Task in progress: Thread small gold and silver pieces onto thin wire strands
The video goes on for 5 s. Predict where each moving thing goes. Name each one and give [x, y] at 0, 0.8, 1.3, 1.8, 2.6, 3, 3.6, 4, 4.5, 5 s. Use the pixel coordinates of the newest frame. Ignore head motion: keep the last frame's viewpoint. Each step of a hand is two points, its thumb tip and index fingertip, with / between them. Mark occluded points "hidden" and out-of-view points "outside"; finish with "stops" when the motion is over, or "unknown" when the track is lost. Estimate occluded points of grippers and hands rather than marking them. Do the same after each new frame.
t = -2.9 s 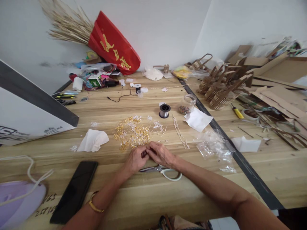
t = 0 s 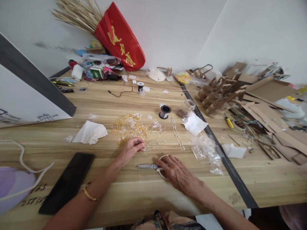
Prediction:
white-handled scissors: [157, 167] [163, 165] [161, 166] [154, 163] [153, 161] [156, 158] [155, 157] [156, 157] [169, 169] [161, 174]
beaded wire chain: [152, 147] [152, 146] [152, 145] [154, 145] [154, 145] [155, 144] [154, 144] [155, 145] [156, 145] [157, 145]
right hand: [164, 170]/[155, 161] [166, 176]/[161, 160] [161, 174]/[155, 164] [151, 168]/[150, 165] [152, 165]/[148, 159] [158, 167]/[154, 154] [158, 165]/[154, 153] [158, 165]/[154, 155] [173, 176]/[166, 161] [166, 174]/[166, 171]

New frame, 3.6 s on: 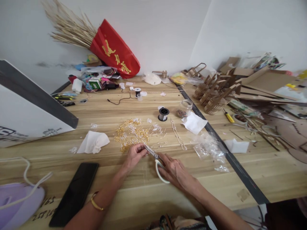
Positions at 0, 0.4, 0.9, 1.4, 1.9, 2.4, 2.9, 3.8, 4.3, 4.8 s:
white-handled scissors: [158, 160] [158, 160] [172, 170] [165, 177] stops
beaded wire chain: [155, 148] [156, 148] [157, 148] [158, 148] [155, 147] [154, 149] [153, 149] [151, 145] stops
left hand: [150, 150]/[148, 151] [151, 151]/[149, 152] [148, 147]/[148, 147] [148, 144]/[149, 144] [145, 142]/[145, 141] [141, 143]/[142, 141] [140, 144]/[140, 140] [138, 145]/[138, 142] [133, 146]/[138, 144] [133, 145]/[136, 144]
right hand: [160, 167]/[155, 156] [161, 167]/[156, 158] [177, 177]/[169, 163] [169, 176]/[169, 173] [166, 142]/[165, 143] [165, 142]/[165, 142] [169, 140]/[167, 141] [168, 141]/[166, 139] [167, 142]/[163, 142] [168, 141]/[166, 141]

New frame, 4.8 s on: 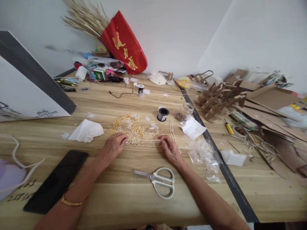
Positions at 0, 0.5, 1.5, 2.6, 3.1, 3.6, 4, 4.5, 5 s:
beaded wire chain: [142, 142] [144, 142] [138, 141] [140, 150] [140, 150] [140, 151] stops
left hand: [127, 140]/[130, 139] [128, 139]/[127, 139] [121, 137]/[121, 138] [120, 151]/[119, 152] [119, 152]/[119, 153] [118, 154]/[119, 156] [118, 156]/[119, 159] [116, 158]/[121, 159] [114, 160]/[119, 160]
right hand: [163, 141]/[160, 141] [162, 139]/[162, 139] [158, 145]/[159, 146] [160, 149]/[158, 148] [162, 147]/[159, 148] stops

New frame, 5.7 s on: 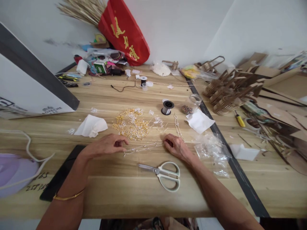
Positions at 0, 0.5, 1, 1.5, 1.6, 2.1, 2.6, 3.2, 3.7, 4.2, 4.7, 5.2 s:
beaded wire chain: [143, 148] [157, 144] [131, 150] [130, 151] [130, 151] [131, 151] [131, 151] [131, 151] [133, 150] [136, 149] [137, 149] [152, 146]
left hand: [125, 149]/[127, 147] [154, 150]/[155, 152] [156, 152]/[162, 150] [157, 152]/[159, 153] [157, 152]/[159, 153] [157, 152]/[159, 153] [157, 154]/[161, 149] [155, 154]/[161, 148] [154, 153]/[162, 149] [155, 155]/[163, 147] [159, 155]/[166, 147] [143, 146]/[144, 150]
right hand: [166, 143]/[164, 144] [167, 143]/[164, 144] [166, 141]/[164, 142] [160, 146]/[159, 148] [160, 146]/[159, 147] [161, 146]/[159, 147] [161, 145]/[160, 147] [161, 145]/[159, 146] [169, 136]/[168, 138] [165, 142]/[164, 143] [165, 143]/[165, 145] [168, 144]/[166, 144]

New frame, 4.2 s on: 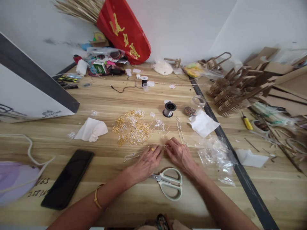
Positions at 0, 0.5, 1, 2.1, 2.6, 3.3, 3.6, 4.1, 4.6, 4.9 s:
beaded wire chain: [136, 155] [138, 154] [153, 151] [142, 154] stops
left hand: [156, 161]/[164, 152] [160, 162]/[167, 154] [144, 152]/[145, 156] [122, 160]/[122, 164] [123, 161]/[124, 164] [123, 160]/[122, 164] [122, 161]/[122, 165] [122, 162]/[121, 166] [121, 163]/[121, 167] [121, 163]/[120, 168]
right hand: [167, 147]/[166, 148] [166, 148]/[166, 150] [170, 149]/[168, 149] [163, 153]/[161, 155] stops

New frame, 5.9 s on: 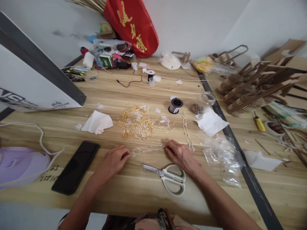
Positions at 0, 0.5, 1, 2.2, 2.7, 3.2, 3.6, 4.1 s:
left hand: [129, 154]/[129, 158] [133, 156]/[136, 156] [130, 154]/[131, 158] [132, 153]/[132, 156] [131, 154]/[132, 157] [129, 155]/[131, 158] [127, 156]/[130, 155] [132, 147]/[134, 144]
right hand: [167, 148]/[165, 150] [167, 148]/[166, 150] [169, 148]/[169, 150] [173, 143]/[172, 144] stops

